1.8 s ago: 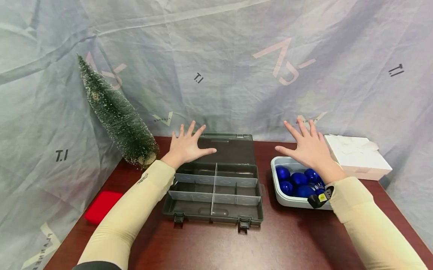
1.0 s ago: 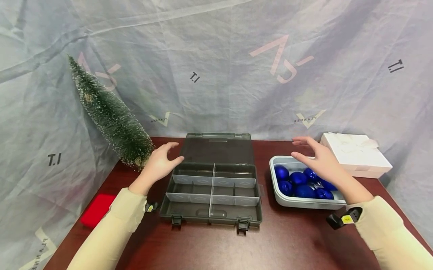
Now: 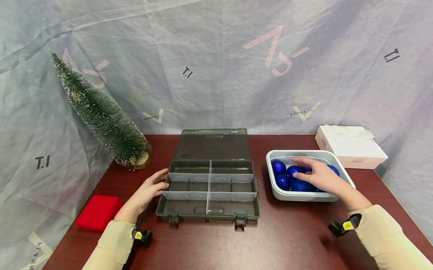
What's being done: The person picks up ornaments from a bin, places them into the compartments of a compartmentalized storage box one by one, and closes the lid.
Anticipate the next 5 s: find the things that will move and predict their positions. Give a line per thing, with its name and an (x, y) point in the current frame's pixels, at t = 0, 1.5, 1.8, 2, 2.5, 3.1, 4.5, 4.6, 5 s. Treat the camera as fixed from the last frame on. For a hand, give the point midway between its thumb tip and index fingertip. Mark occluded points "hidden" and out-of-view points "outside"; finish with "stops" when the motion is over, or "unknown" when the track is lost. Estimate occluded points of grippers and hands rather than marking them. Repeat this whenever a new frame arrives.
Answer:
matte blue ball ornament: (293, 172) (297, 169) (298, 165) (293, 159) (265, 153) (228, 151) (192, 166) stops
right hand: (294, 167) (298, 167) (299, 161) (296, 154) (268, 150) (230, 149) (193, 164) stops

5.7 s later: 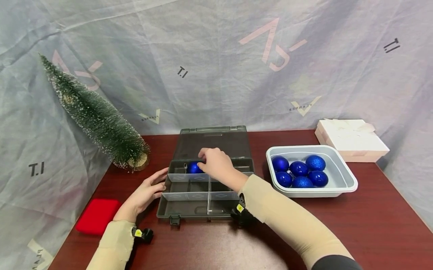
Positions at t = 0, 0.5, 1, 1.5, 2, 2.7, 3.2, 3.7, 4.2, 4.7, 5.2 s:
matte blue ball ornament: (280, 164) (280, 164) (280, 164) (280, 164) (280, 163) (281, 162) (282, 153) (262, 148) (237, 158) (232, 162) (231, 165)
right hand: (200, 161) (210, 161) (258, 152) (284, 156) (283, 159) (282, 161) (286, 150) (266, 146) (240, 156) (236, 161) (234, 165)

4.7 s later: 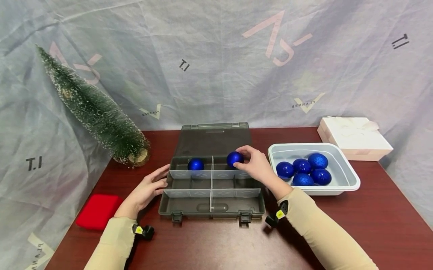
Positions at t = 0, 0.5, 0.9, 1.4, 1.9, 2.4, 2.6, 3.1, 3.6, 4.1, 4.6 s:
shiny blue ball ornament: (285, 170) (285, 170) (285, 170) (285, 170) (285, 170) (285, 170) (285, 170) (286, 170) (286, 169) (286, 161) (277, 152)
right hand: (237, 159) (236, 162) (234, 163) (237, 158) (265, 143) (287, 152) (287, 158) (284, 167) (285, 168) (286, 159) (279, 151)

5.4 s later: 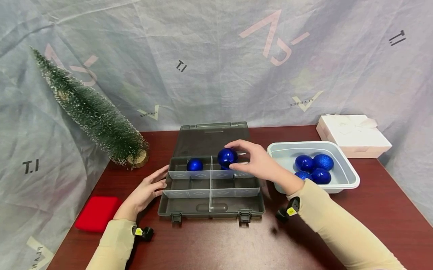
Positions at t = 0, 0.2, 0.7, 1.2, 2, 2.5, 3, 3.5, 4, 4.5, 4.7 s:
shiny blue ball ornament: (227, 157) (216, 162) (198, 170) (183, 179) (179, 180) (177, 182) stops
right hand: (230, 157) (218, 162) (200, 171) (185, 177) (179, 180) (179, 180) (184, 172) (210, 164) (262, 160) (299, 151) (300, 161)

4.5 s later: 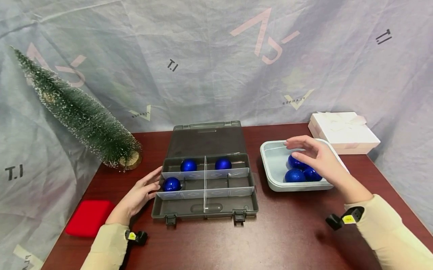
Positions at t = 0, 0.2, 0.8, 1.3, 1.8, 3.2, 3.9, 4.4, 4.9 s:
glittery blue ball ornament: (294, 176) (294, 176) (294, 175) (293, 174) (283, 159) (193, 173) (194, 179) (192, 183) (195, 183)
right hand: (291, 149) (293, 159) (294, 175) (294, 174) (287, 157) (196, 171) (194, 178) (193, 180) (194, 171)

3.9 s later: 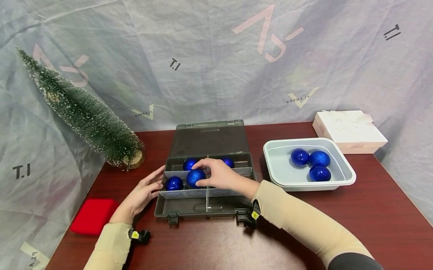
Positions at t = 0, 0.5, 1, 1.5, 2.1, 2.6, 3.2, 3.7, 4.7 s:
shiny blue ball ornament: (299, 157) (299, 157) (299, 157) (299, 157) (299, 157) (299, 157) (299, 157) (299, 158) (282, 145)
right hand: (196, 177) (195, 180) (196, 171) (212, 155) (258, 149) (290, 146) (299, 148) (298, 156) (286, 144)

